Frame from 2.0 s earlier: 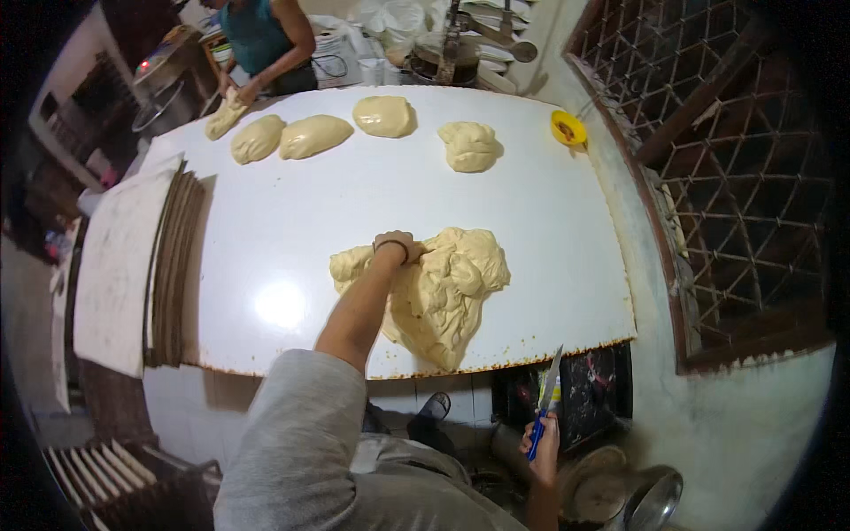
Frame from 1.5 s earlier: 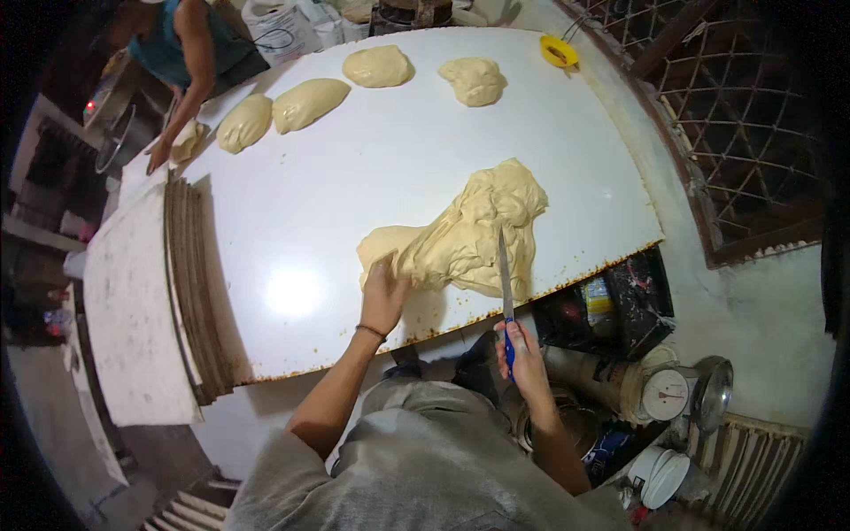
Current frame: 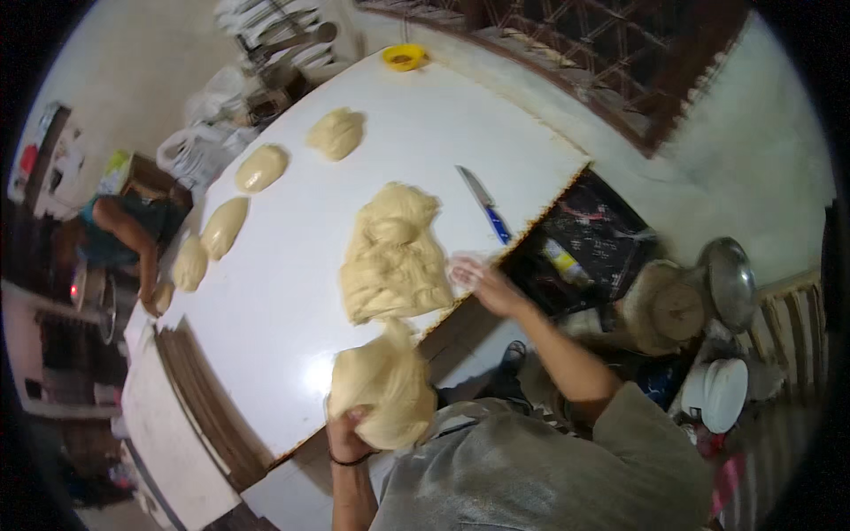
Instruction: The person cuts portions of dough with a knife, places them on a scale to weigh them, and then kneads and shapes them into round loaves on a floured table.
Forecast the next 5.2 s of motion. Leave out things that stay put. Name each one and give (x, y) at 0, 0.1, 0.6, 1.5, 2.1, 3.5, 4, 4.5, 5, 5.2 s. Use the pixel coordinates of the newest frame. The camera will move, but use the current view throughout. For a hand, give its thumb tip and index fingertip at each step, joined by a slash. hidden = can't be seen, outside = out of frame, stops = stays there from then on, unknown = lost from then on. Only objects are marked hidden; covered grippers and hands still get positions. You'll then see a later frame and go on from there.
blue-handled knife: (485, 206) (485, 206) (485, 206) (485, 206) (476, 188) (741, 299) (707, 275) (664, 273) (578, 311) (590, 313)
dough portion: (382, 390) (523, 349) (744, 270) (732, 287) stops
left hand: (354, 418)/(360, 385) (515, 394)/(515, 349) (551, 219)/(546, 202) (394, 265)/(376, 239) (362, 248)/(351, 231) (748, 287)/(753, 288) (782, 257)/(788, 253) outside (401, 225)/(397, 209) (398, 219)/(386, 193)
right hand: (459, 273)/(458, 263) (492, 329)/(473, 312) (745, 279)/(754, 269) (752, 267)/(752, 254) (479, 217)/(496, 208) (735, 309)/(723, 306) (710, 284)/(697, 286) (658, 289)/(643, 294) (569, 328)/(552, 337) (576, 327)/(560, 335)

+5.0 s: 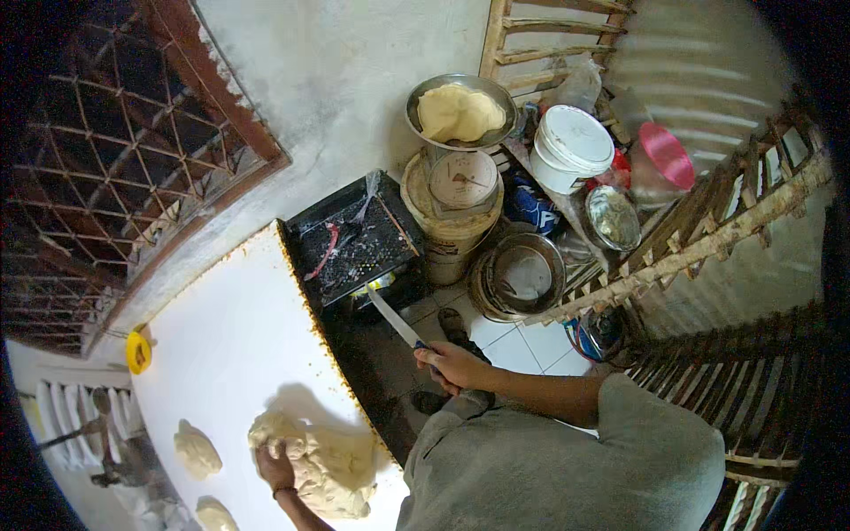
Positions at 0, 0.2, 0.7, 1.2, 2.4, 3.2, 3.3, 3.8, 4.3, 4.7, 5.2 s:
blue-handled knife: (404, 329) (411, 312) (380, 242) (478, 143) (350, 331) (302, 361) stops
dough portion: (460, 113) (460, 113) (460, 113) (453, 102) (446, 109) (446, 109) (446, 109) (442, 126) stops
left hand: (283, 442)/(268, 437) (277, 439)/(251, 438) (317, 375)/(294, 375) (438, 109)/(434, 100) (323, 486)/(301, 481) (321, 478)/(299, 474) (311, 471)/(296, 463) (390, 232)/(382, 220) (414, 161)/(398, 154) (420, 159)/(406, 151) (422, 155)/(407, 148)
right hand: (417, 350)/(421, 364) (419, 337)/(423, 351) (403, 268)/(401, 269) (487, 159)/(472, 175) (363, 352)/(370, 353) (326, 371)/(313, 343) (326, 315)/(313, 286) (411, 124)/(409, 97) stops

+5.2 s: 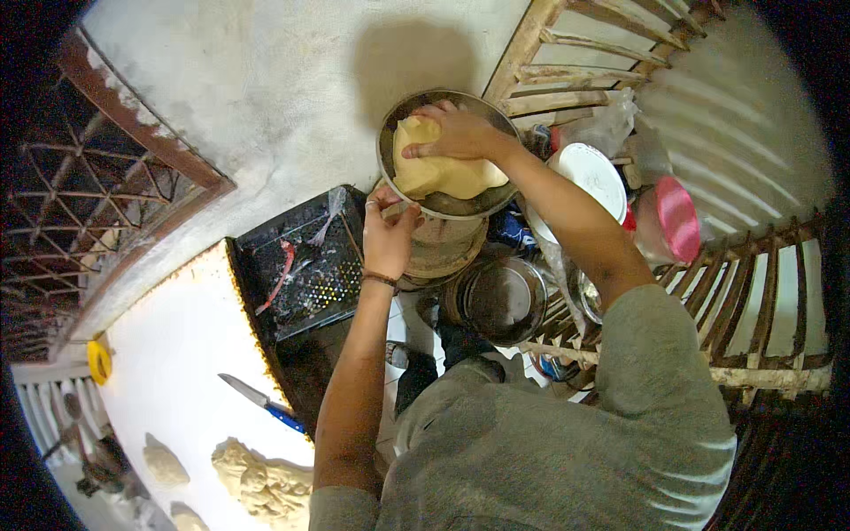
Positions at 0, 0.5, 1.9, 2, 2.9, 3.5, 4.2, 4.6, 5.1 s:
blue-handled knife: (263, 402) (263, 402) (263, 402) (263, 402) (277, 409) (321, 394) (303, 488) (305, 502) (336, 492)
dough portion: (441, 162) (450, 151) outside outside (214, 520) stops
dough portion: hidden hidden hidden hidden hidden hidden (332, 518) (347, 526) outside
left hand: (409, 204)/(392, 189) (395, 178)/(373, 160) outside outside (263, 499)/(293, 502) (279, 485)/(286, 495) (355, 530)/(341, 529) outside outside
right hand: (405, 167)/(411, 116) (450, 128)/(444, 105) (161, 341)/(148, 321) (212, 359)/(207, 346) (294, 407)/(298, 403) (336, 382)/(349, 385) (317, 477)/(307, 474) (323, 498)/(322, 481) (362, 497)/(364, 479)

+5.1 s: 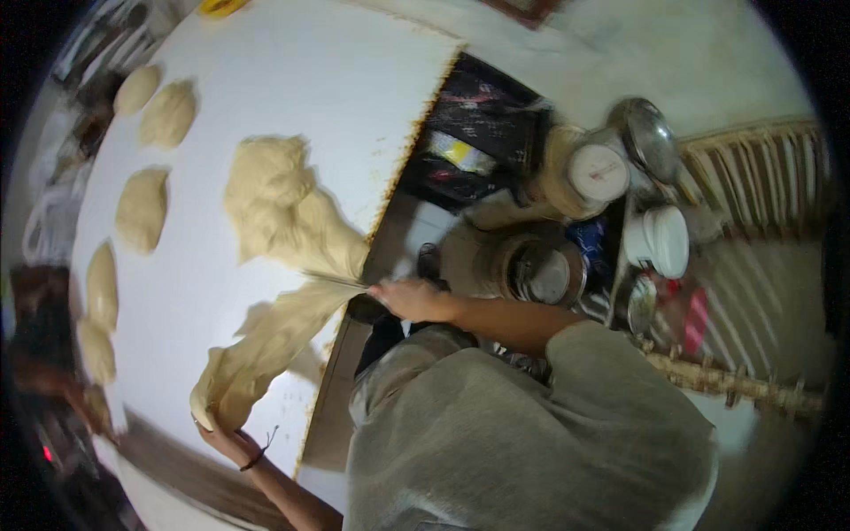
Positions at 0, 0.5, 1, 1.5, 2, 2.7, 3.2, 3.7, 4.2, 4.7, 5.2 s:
blue-handled knife: (345, 281) (402, 235) (354, 157) (354, 157) (354, 157) (354, 157) (354, 157) (354, 157) (341, 149) (617, 153) (681, 189)
large dough mass: (286, 210) (286, 210) (286, 210) (286, 210) (286, 210) (286, 210) (275, 213) (274, 211) (263, 219) stops
dough portion: (259, 352) (280, 306) (253, 376) (503, 155) (693, 148) (644, 151) (651, 146) (649, 149) (649, 149) (649, 149) (644, 165)
left hand: (207, 397)/(202, 387) (326, 319)/(280, 278) (222, 370)/(231, 346) (472, 129)/(448, 102) (490, 100)/(477, 87) (383, 159)/(368, 151) (364, 275)/(351, 232) (222, 216)/(219, 209) (185, 240)/(187, 224) (435, 69)/(436, 64) (664, 163)/(665, 145)
right hand: (369, 306)/(379, 296) (429, 258)/(434, 251) (331, 227)/(328, 205) (528, 158)/(509, 132) (707, 150)/(705, 142) (638, 173)/(642, 117) (653, 158)/(655, 125) (631, 100)/(637, 83) (355, 176)/(365, 167) (607, 161)/(603, 163) (679, 199)/(663, 191)

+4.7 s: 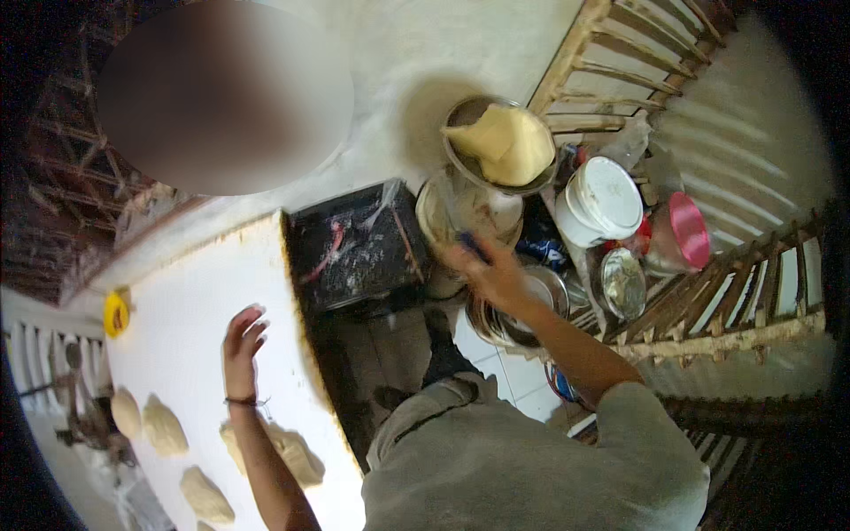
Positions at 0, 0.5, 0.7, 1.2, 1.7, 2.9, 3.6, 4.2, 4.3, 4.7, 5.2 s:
blue-handled knife: (460, 226) (569, 162) (553, 161) (542, 137) (519, 170) (417, 345) (544, 200) (511, 180) (511, 177) (504, 171) (455, 170)
dough portion: (507, 143) (515, 163) (508, 154) (524, 153) (512, 152) (512, 152) (512, 152) (524, 152) stops
small dough scrap: hidden hidden hidden hidden hidden hidden hidden hidden hidden (513, 106) (534, 89)
left hand: (252, 327)/(252, 312) (532, 144)/(519, 118) (523, 123)/(518, 112) (547, 125)/(549, 114) (552, 71)/(556, 61) (269, 456)/(249, 435) (463, 167)/(463, 134) (498, 140)/(477, 124) (500, 138)/(486, 126) (520, 114)/(511, 110) (536, 94)/(536, 89)
right hand: (452, 251)/(457, 243) (574, 176)/(549, 188) (557, 176)/(538, 190) (547, 150)/(540, 168) (514, 163)/(503, 184) (422, 363)/(422, 382) (542, 223)/(528, 239) (513, 202)/(494, 220) (512, 192)/(496, 217) (504, 181)/(491, 203) (456, 160)/(441, 179)

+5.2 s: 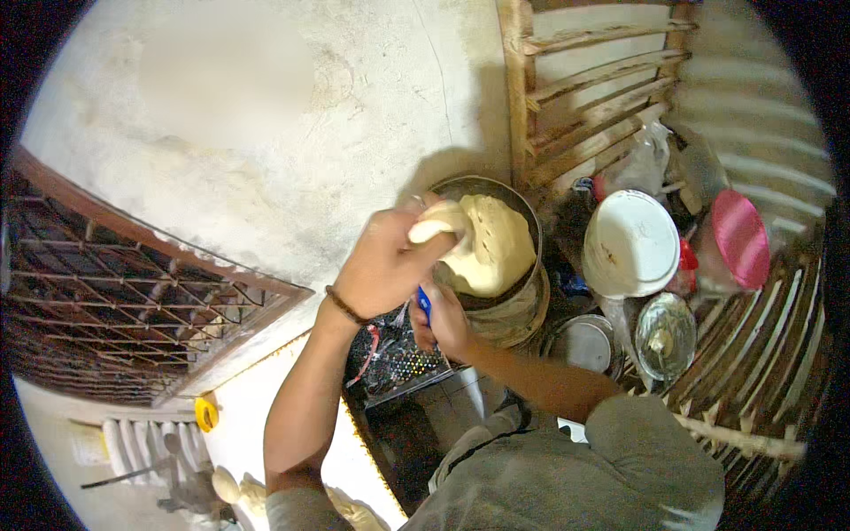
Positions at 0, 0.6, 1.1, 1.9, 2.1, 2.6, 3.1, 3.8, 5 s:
blue-handled knife: (425, 295) (455, 422) (433, 454) (509, 387) (536, 325) (508, 259) (482, 278) (435, 411) (446, 447)
dough portion: (489, 246) (489, 246) (489, 246) (489, 246) (489, 246) (508, 238) stops
small dough scrap: (438, 223) (272, 510) hidden hidden hidden hidden hidden hidden hidden
small dough scrap: hidden hidden hidden hidden hidden (493, 241) (484, 215) (243, 470) hidden
left hand: (439, 235)/(444, 218) (281, 521)/(262, 505) (353, 518)/(317, 515) (356, 429)/(356, 406) (464, 300)/(457, 269) (489, 250)/(499, 238) (480, 220)/(487, 206) (230, 486)/(227, 468) (328, 499)/(312, 487)
right hand: (423, 283)/(414, 306) (460, 445)/(460, 455) (438, 473)/(449, 475) (503, 407)/(497, 410) (531, 353)/(518, 364) (519, 283)/(503, 311) (485, 278)/(471, 307) (440, 422)/(441, 440) (453, 464)/(452, 476)

